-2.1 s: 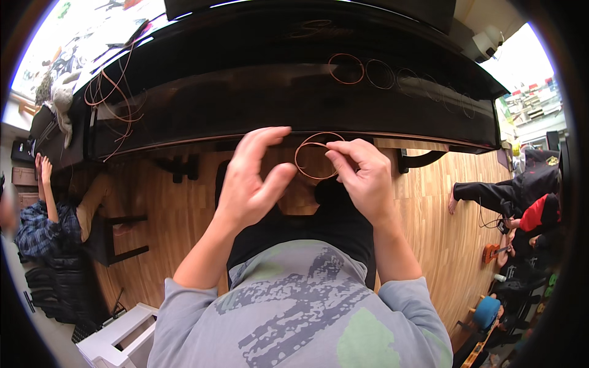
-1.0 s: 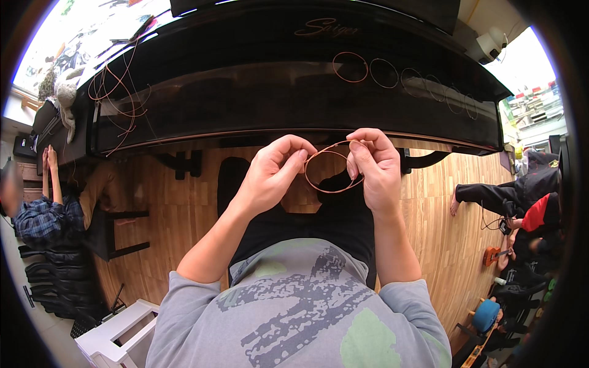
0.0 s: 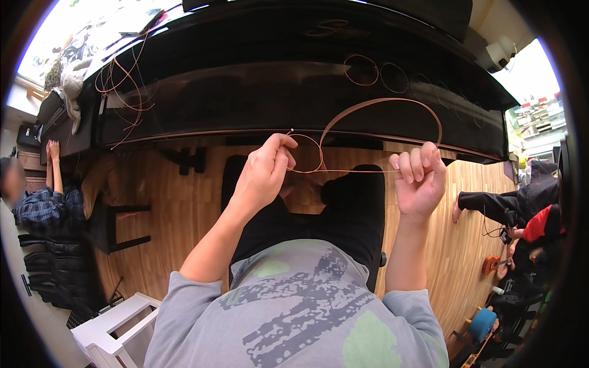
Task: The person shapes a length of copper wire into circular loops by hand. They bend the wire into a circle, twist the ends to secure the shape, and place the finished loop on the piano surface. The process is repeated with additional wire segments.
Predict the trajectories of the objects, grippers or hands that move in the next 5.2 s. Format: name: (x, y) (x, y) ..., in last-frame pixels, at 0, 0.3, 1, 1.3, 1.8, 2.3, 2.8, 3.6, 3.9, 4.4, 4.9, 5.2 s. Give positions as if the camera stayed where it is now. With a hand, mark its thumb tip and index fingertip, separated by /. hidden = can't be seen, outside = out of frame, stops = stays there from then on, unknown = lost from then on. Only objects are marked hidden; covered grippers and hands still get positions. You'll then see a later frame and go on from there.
copper wire: (336, 152) (311, 158) (292, 186) (286, 187) (299, 178) (310, 163) (304, 151) (304, 157) (310, 165) (321, 162) stops
left hand: (282, 149)/(291, 148) (263, 135)/(277, 136) (275, 157)/(282, 156) (261, 149)/(271, 150) (281, 157)/(299, 158) (286, 160)/(301, 148) (275, 155)/(283, 142) (265, 120)/(269, 115) (297, 130)/(303, 128) (281, 119)/(287, 103) outside outside
right hand: (438, 152)/(430, 168) (439, 163)/(434, 181) (337, 210)/(322, 199) (351, 206)/(336, 212) (331, 184)/(325, 173) (359, 162)/(359, 167) (423, 144)/(415, 152) (377, 179)/(379, 190) (349, 160)/(347, 155) (344, 147)/(336, 156) (344, 150)/(337, 164) (345, 148)/(336, 164)

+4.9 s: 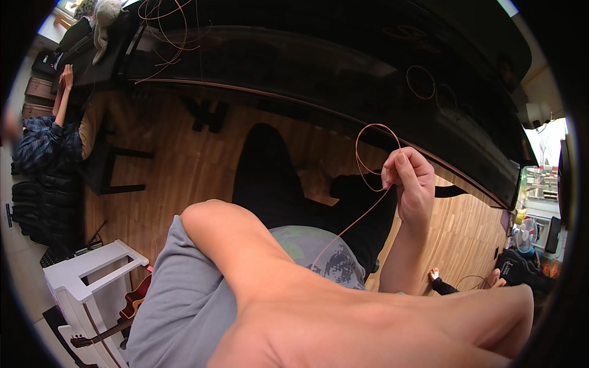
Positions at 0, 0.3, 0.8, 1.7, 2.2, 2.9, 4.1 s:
copper wire: (375, 161) (375, 159) (405, 148) (352, 147) (353, 148) (350, 143) (349, 133)
right hand: (401, 153)/(388, 164) (402, 151)/(388, 164) (434, 148)/(419, 154) (374, 166)/(359, 176) (379, 156)/(367, 172) (359, 159)/(346, 169) (373, 151)/(368, 136)

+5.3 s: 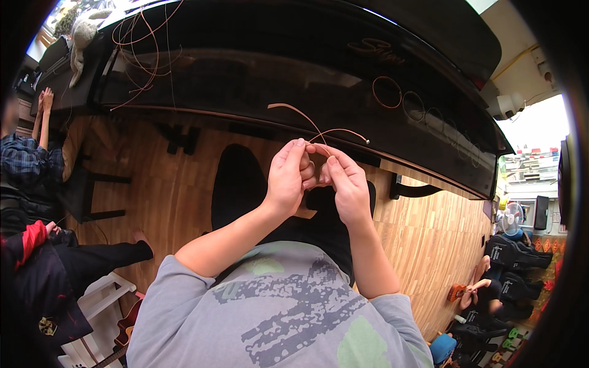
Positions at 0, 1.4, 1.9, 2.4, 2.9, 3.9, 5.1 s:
copper wire: (318, 147) (314, 149) (317, 164) (319, 176) (323, 175) (332, 172) (334, 163)
left hand: (299, 141)/(311, 151) (313, 144)/(319, 153) (305, 145)/(331, 153) (318, 157)/(332, 156) (321, 147)/(336, 149) (325, 156)/(338, 147) (317, 138)/(329, 138)
right hand: (330, 159)/(316, 147) (332, 158)/(330, 158) (343, 153)/(331, 162) (341, 164)/(340, 171) (341, 169)/(341, 158) (345, 159)/(344, 143) (353, 158)/(346, 161)

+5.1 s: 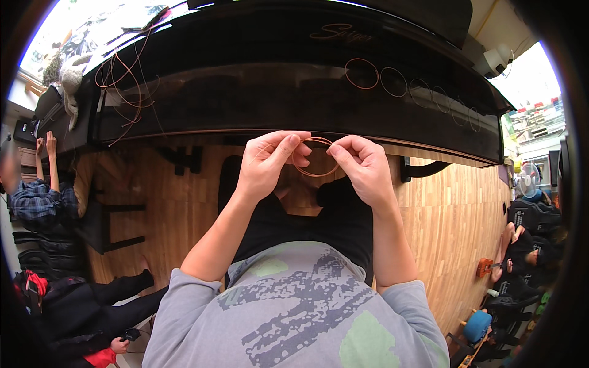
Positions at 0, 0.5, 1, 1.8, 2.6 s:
left hand: (293, 135)/(308, 132) (295, 136)/(311, 136) (287, 137)/(302, 135) (293, 164)/(299, 145) (295, 160)/(311, 151)
right hand: (334, 148)/(330, 152) (334, 151)/(328, 149) (344, 145)/(337, 157) (347, 137)/(346, 152) (344, 136)/(338, 149)

